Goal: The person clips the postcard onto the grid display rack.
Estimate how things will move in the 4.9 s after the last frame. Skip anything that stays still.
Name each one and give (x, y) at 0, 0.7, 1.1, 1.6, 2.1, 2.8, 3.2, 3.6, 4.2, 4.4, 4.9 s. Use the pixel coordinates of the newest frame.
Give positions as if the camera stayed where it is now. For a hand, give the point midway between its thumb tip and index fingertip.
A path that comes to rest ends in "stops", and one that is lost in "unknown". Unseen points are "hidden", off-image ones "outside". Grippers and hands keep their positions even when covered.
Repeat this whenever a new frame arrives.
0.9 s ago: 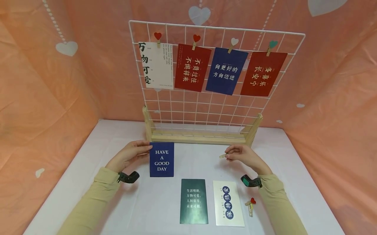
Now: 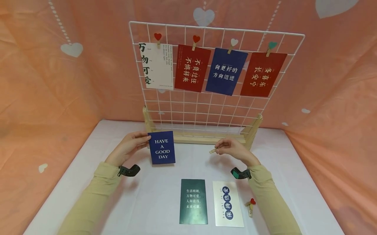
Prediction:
blue "Have a good day" postcard: (162, 148) (163, 139) (163, 135) (164, 130) (164, 126) (165, 124) (165, 122) (166, 120) (165, 118) stops
wooden clip with dark green heart: (214, 151) (205, 137) (200, 133) (195, 127) (193, 124) (188, 118) (185, 114) (180, 110) (174, 103) stops
left hand: (148, 137) (148, 128) (149, 124) (148, 119) (150, 116) (150, 112) (150, 110) (152, 108) (151, 105) stops
right hand: (213, 150) (204, 136) (198, 131) (194, 127) (191, 122) (188, 116) (185, 112) (180, 108) (174, 101) (173, 99) (173, 98)

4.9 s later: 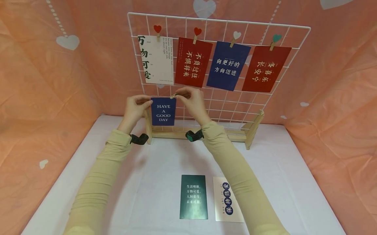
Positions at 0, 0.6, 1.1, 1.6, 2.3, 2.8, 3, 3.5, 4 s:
wooden clip with dark green heart: (174, 97) (170, 97) (168, 96) (168, 97) (166, 97) stops
right hand: (173, 94) (169, 94) (166, 94) (166, 94) (165, 94) (163, 93) (162, 94) (163, 93) (166, 92)

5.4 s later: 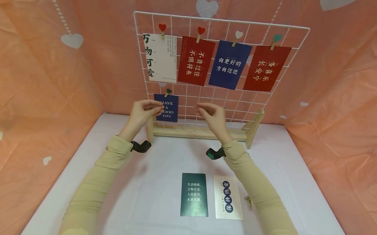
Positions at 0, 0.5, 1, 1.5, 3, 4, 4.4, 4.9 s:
dark green postcard: (194, 195) (194, 195) (194, 195) (194, 195) (194, 195) (194, 194) (194, 192) (193, 185)
left hand: (159, 106) (164, 116) (161, 127) (164, 141) (180, 170) (182, 178) (181, 177) (180, 169)
right hand: (196, 106) (214, 115) (228, 127) (246, 146) (253, 187) (252, 187) (252, 187) (252, 191)

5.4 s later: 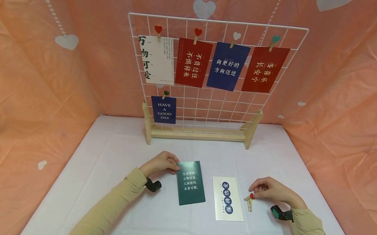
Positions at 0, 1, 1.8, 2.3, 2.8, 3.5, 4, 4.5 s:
dark green postcard: (190, 183) (189, 180) (187, 172) (188, 165) (188, 159) (190, 150) (192, 144) (192, 138)
wooden clip with red heart: (250, 197) (250, 189) (248, 166) (239, 159) (229, 153) (220, 139) (217, 128) (213, 124)
left hand: (177, 168) (177, 166) (175, 159) (175, 152) (175, 146) (177, 137) (180, 132) (181, 126)
right hand: (250, 194) (252, 189) (248, 166) (239, 159) (228, 152) (220, 139) (217, 128) (213, 124)

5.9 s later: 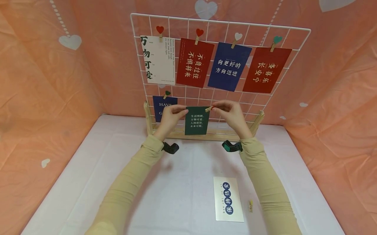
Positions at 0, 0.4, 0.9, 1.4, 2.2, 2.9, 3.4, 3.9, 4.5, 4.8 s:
dark green postcard: (197, 121) (198, 117) (200, 114) stops
wooden clip with red heart: (210, 108) (210, 105) (210, 100) (208, 99) (205, 99) (204, 99) stops
left hand: (185, 109) (186, 105) (188, 101) (189, 101) (189, 101) (190, 101) (188, 101) (187, 102) (186, 106) (189, 109)
right hand: (211, 107) (211, 104) (211, 98) (208, 94) (204, 95) (203, 95) (201, 95) (204, 94) (211, 99) (215, 103)

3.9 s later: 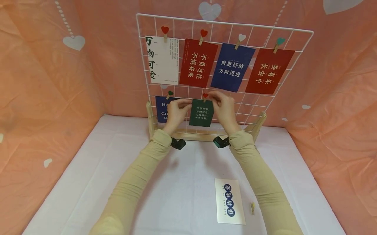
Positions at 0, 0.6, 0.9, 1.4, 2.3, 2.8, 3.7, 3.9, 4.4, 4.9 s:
left hand: (190, 103) (189, 107) (191, 110) (194, 118) (205, 137) (213, 151) (217, 168) (216, 170) (216, 175) (214, 177)
right hand: (207, 95) (214, 99) (218, 104) (227, 118) (243, 141) (251, 154) (257, 182) (259, 187) (258, 193) (257, 198)

